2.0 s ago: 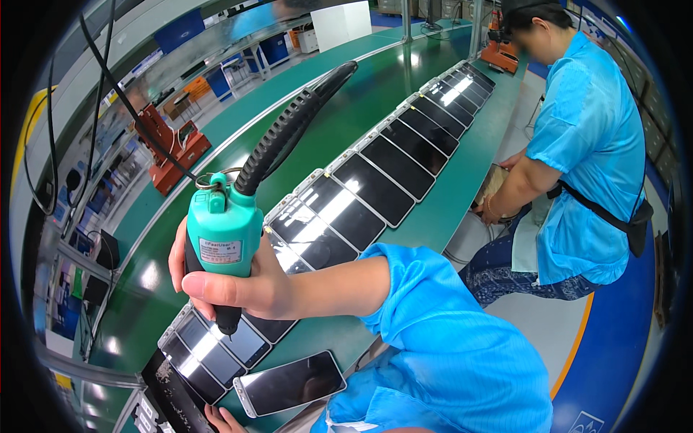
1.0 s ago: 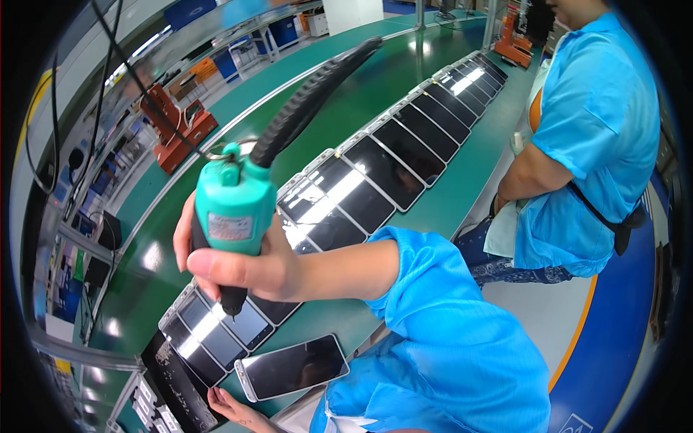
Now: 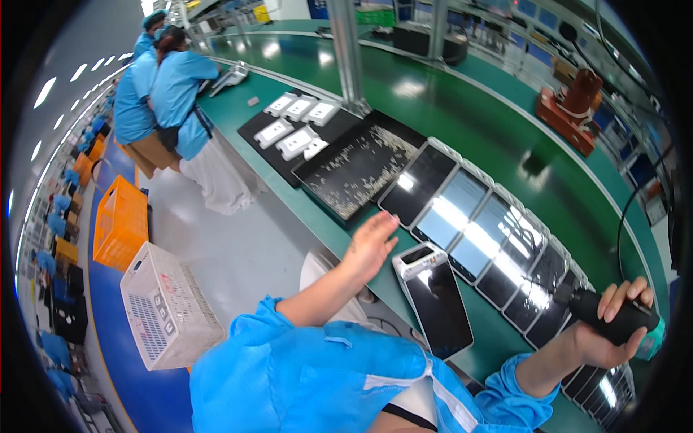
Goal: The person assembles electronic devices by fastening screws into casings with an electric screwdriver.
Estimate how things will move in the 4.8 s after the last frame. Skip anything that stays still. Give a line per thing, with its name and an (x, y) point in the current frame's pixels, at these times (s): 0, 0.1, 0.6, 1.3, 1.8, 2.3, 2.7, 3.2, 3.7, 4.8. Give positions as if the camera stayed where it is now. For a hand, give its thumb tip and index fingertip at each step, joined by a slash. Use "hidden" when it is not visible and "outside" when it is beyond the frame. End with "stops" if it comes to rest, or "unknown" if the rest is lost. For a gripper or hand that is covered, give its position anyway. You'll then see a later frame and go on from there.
black and teal electric screwdriver: (612, 315) (612, 318) (617, 338) (618, 329) (590, 291) (535, 252) (496, 209) (557, 262) (597, 308) (616, 297)
white handheld terminal with black screen: (418, 182) (418, 182) (426, 174) (432, 167) (341, 127) (199, 117) (231, 94) (237, 89) stops
white handheld terminal with lit screen: (452, 206) (452, 206) (452, 206) (452, 206) (452, 206) (452, 206) (452, 206) (452, 206) (452, 206) (463, 155)
left hand: (391, 220)/(391, 214) (384, 211)/(388, 217) (392, 189)/(403, 198) (398, 180)/(401, 178) (282, 174)/(302, 157) (195, 138)/(199, 136) (222, 109)/(226, 108) (224, 104)/(212, 109) (268, 111)/(257, 100) (447, 130)/(458, 144)

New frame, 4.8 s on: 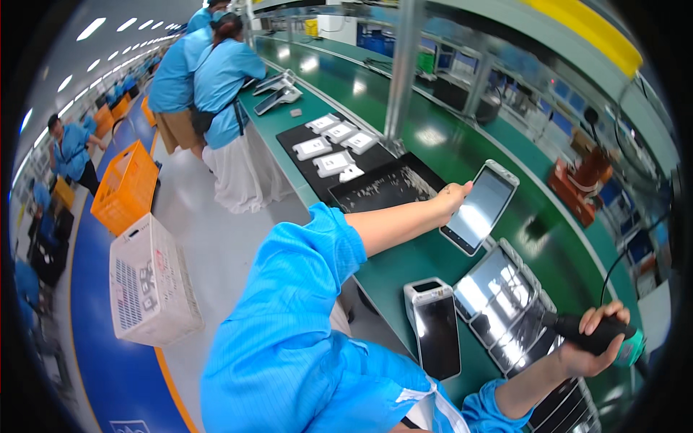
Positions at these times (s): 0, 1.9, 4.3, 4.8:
black and teal electric screwdriver: (593, 334) (560, 311) (575, 287) (567, 327)
white handheld terminal with lit screen: (480, 208) (293, 105) stops
white handheld terminal with lit screen: (486, 279) (486, 279) (291, 116) (297, 113)
left hand: (472, 184)/(478, 197) (296, 111)/(276, 92) (279, 90)/(279, 90) (393, 321)/(399, 325)
right hand: (619, 339)/(618, 309) (591, 310)/(588, 282) (596, 286)/(595, 268) (591, 343)/(596, 307)

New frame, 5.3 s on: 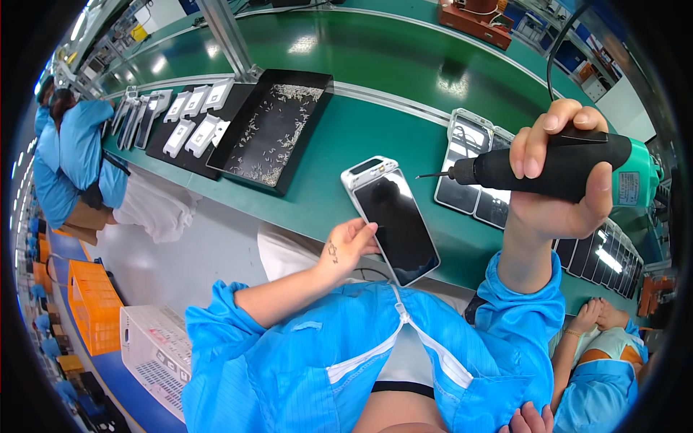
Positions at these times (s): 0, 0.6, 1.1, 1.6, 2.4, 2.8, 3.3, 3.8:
black and teal electric screwdriver: (558, 168) (450, 82) (458, 91) (455, 84) (423, 79) (411, 81) (404, 83) (396, 82)
white handheld terminal with black screen: (393, 221) (382, 190) (372, 173) (374, 171) (381, 182) stops
left hand: (378, 223)/(383, 230) (362, 197)/(363, 190) (378, 167)/(376, 143) (373, 158)/(375, 146) (372, 213)/(374, 179) unknown
right hand: (614, 180)/(592, 119) (486, 85)/(459, 39) (503, 97)/(477, 49) (491, 101)/(464, 51) (437, 108)/(430, 53) (415, 115)/(415, 59) (406, 118)/(408, 59) (398, 117)/(399, 58)

